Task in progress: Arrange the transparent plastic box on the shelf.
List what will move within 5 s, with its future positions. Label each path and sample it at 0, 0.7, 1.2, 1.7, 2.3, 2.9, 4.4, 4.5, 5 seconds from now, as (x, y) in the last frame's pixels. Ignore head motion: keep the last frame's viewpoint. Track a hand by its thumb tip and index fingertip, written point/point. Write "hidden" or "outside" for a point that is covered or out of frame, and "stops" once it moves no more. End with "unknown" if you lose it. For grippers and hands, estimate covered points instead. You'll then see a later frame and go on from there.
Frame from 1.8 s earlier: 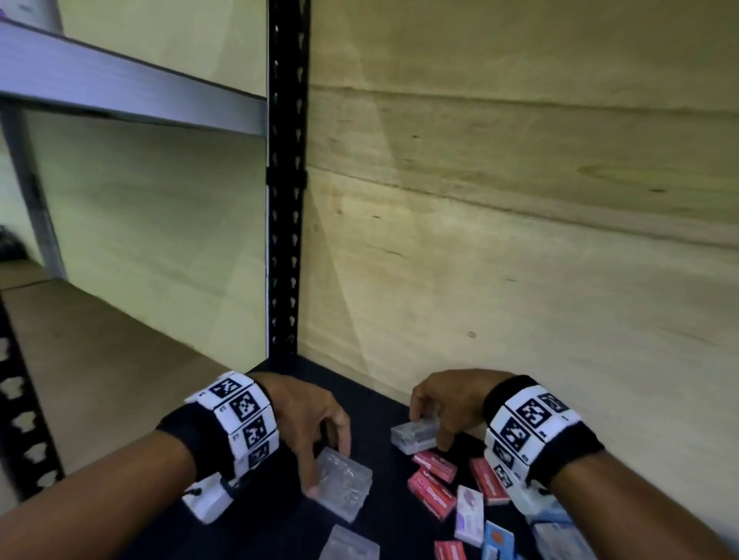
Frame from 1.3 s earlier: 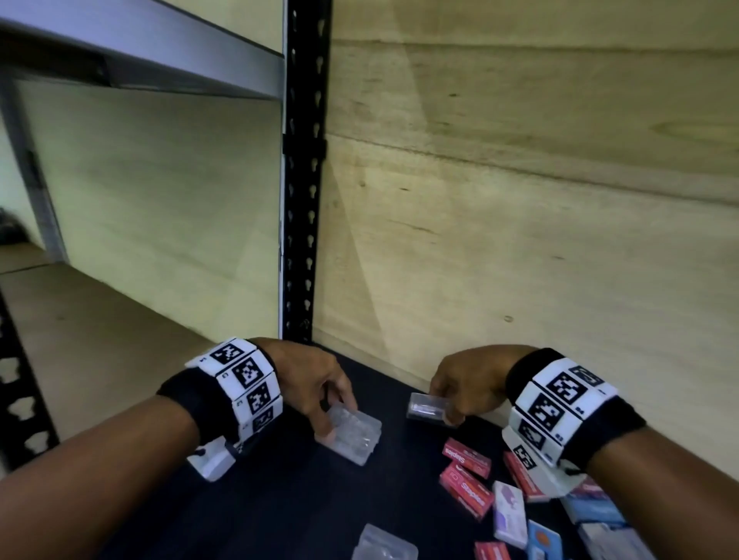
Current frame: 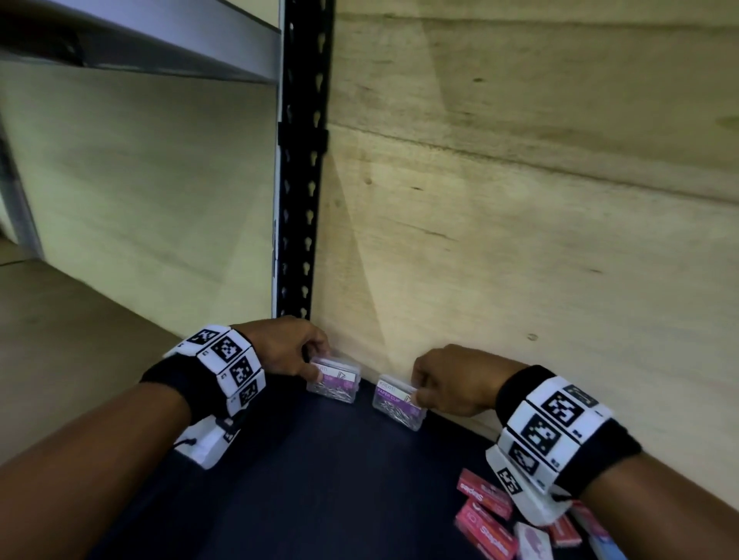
clear paper clip box with purple label: (335, 379) (326, 361) stops
clear paper clip box with purple label: (400, 403) (379, 390) stops
clear paper clip box with purple label: outside outside outside outside outside outside (316, 417) (312, 411) (304, 394)
clear paper clip box with purple label: hidden hidden hidden outside outside outside (411, 487) (405, 474) (399, 457)
left hand: (323, 375)/(329, 361) (312, 358)/(323, 336) (326, 384)/(325, 362) outside/(402, 541) outside outside (311, 432)/(333, 380) (306, 431)/(339, 372) (297, 410)/(298, 378)
right hand: (411, 397)/(418, 393) (393, 382)/(401, 375) (413, 390)/(423, 369) (517, 512)/(522, 482) outside outside (400, 453)/(425, 466) (394, 441)/(420, 455) (390, 431)/(415, 439)

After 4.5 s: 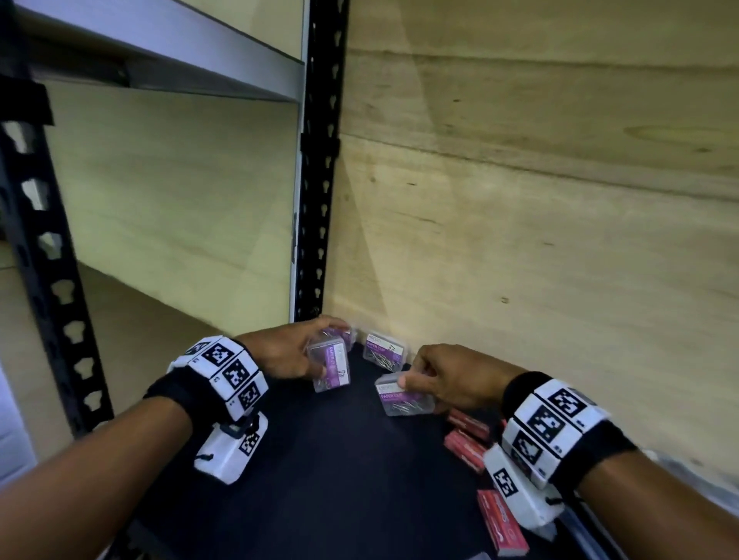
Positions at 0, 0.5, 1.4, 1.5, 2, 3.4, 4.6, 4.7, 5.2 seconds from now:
clear paper clip box with purple label: (329, 364) (322, 353) (320, 350) (321, 348) (323, 345) stops
clear paper clip box with purple label: (404, 395) (401, 388) (391, 381) (389, 378) (375, 366) stops
clear paper clip box with purple label: hidden hidden hidden hidden hidden outside (386, 469) (381, 465) (374, 455)
clear paper clip box with purple label: hidden hidden hidden hidden hidden (635, 537) (520, 440) (503, 437) (452, 410)
left hand: (325, 377)/(350, 332) (316, 364)/(316, 340) (316, 351)/(318, 333) (316, 348)/(318, 331) (316, 341)/(322, 326) outside/(521, 554) (404, 472)/(377, 487) (398, 459)/(373, 480) (368, 465)/(360, 452)
right hand: (396, 378)/(416, 389) (393, 372)/(413, 382) (404, 380)/(405, 373) (401, 378)/(405, 370) (384, 369)/(397, 361) (600, 508)/(624, 491) (513, 409)/(520, 417) (498, 413)/(506, 407) (443, 405)/(437, 385)

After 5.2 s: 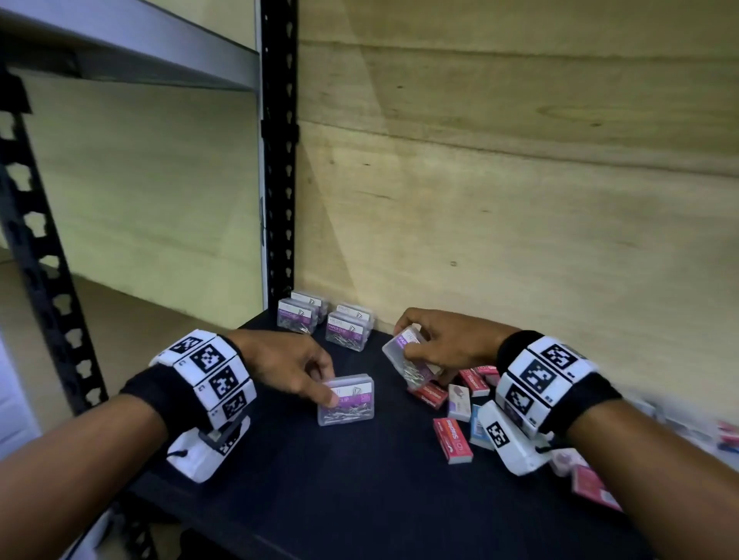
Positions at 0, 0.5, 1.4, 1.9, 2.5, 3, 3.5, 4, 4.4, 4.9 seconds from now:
clear paper clip box with purple label: (345, 400) (287, 356) (280, 329) stops
clear paper clip box with purple label: (410, 356) (368, 362) (331, 344) (328, 338) stops
clear paper clip box with purple label: hidden hidden hidden hidden (626, 399) (634, 401) (633, 394) (586, 360) (456, 334) (301, 348)
clear paper clip box with purple label: hidden hidden hidden hidden (701, 421) (699, 418) (679, 414) (686, 384) (542, 338) (378, 358)
left hand: (339, 403)/(333, 398) (279, 356)/(280, 348) (271, 326)/(279, 309) (320, 306)/(323, 283) (547, 370)/(542, 351) (626, 417)/(628, 377) (620, 404)/(621, 387) (577, 348)/(574, 341) (448, 324)/(453, 315) (300, 335)/(313, 325)
right hand: (402, 351)/(397, 337) (365, 363)/(361, 341) (328, 342)/(328, 319) (375, 330)/(380, 311) (631, 372)/(631, 356) (717, 450)/(680, 392) (695, 444)/(662, 392) (655, 350)/(694, 385) (547, 345)/(563, 339) (385, 362)/(387, 348)

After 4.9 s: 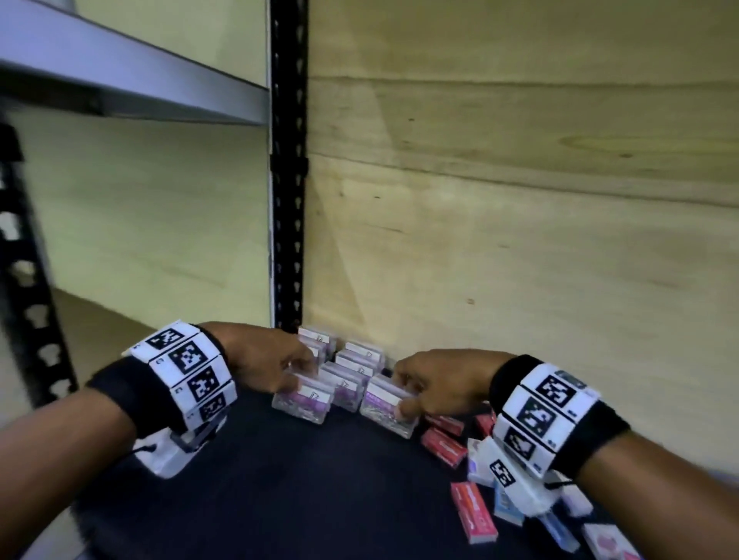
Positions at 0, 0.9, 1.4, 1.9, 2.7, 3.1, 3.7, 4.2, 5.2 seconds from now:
clear paper clip box with purple label: (304, 398) (262, 396) (262, 394) (264, 389) stops
clear paper clip box with purple label: (389, 406) (336, 417) (334, 417) (323, 409) (321, 402) stops
clear paper clip box with purple label: outside outside outside outside outside outside outside outside (407, 407)
clear paper clip box with purple label: hidden hidden hidden hidden hidden outside outside outside (509, 425)
left hand: (304, 381)/(319, 369) (260, 390)/(280, 369) (257, 391)/(275, 376) (258, 383)/(274, 372) (549, 463)/(551, 443) outside outside outside (403, 382)/(422, 378)
right hand: (396, 416)/(399, 396) (337, 411)/(339, 388) (351, 418)/(341, 400) (337, 411)/(329, 392) (697, 472)/(681, 455) outside outside outside (506, 422)/(499, 400)

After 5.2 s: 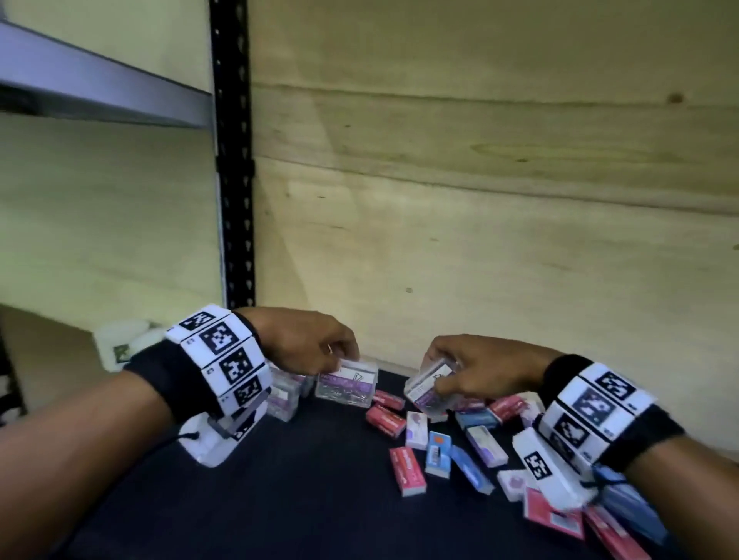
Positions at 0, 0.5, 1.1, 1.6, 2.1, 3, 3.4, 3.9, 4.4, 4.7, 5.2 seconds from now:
clear paper clip box with purple label: (346, 383) (219, 420) (192, 412) (191, 413) (189, 402) stops
clear paper clip box with purple label: (431, 389) (308, 425) (274, 427) (264, 425) (241, 415) hidden hidden hidden hidden hidden hidden
clear paper clip box with purple label: outside outside outside outside outside outside outside outside outside outside (608, 424)
clear paper clip box with purple label: outside outside outside outside outside outside outside outside outside outside (722, 444)
left hand: (342, 361)/(360, 357) (212, 395)/(239, 393) (183, 394)/(210, 384) (179, 405)/(210, 386) (179, 393)/(210, 380) (451, 400)/(462, 393) (670, 488)/(674, 475) (712, 529)/outside outside outside (607, 396)/(594, 409)
right hand: (430, 388)/(427, 372) (314, 426)/(312, 407) (279, 436)/(290, 409) (293, 428)/(285, 407) (266, 420)/(260, 400) (562, 436)/(545, 416) outside outside outside outside (705, 422)/(701, 439)

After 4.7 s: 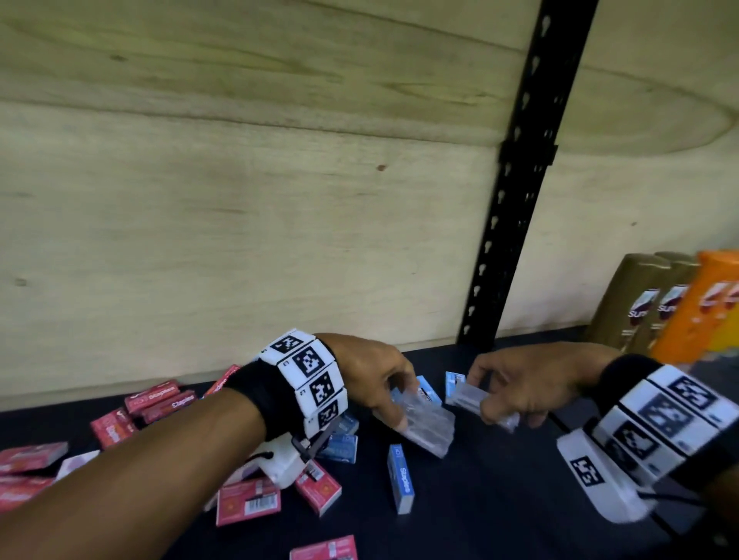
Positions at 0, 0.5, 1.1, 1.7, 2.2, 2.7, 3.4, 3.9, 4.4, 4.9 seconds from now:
clear paper clip box with purple label: (423, 423) (297, 374) outside outside outside outside hidden hidden hidden hidden
clear paper clip box with purple label: (484, 405) (380, 357) (54, 457) outside outside outside outside outside outside outside
left hand: (411, 421)/(417, 393) (290, 347)/(291, 361) outside outside outside outside unknown
right hand: (483, 420)/(468, 398) (368, 341)/(371, 356) (51, 437)/(67, 453) outside outside outside outside outside outside outside

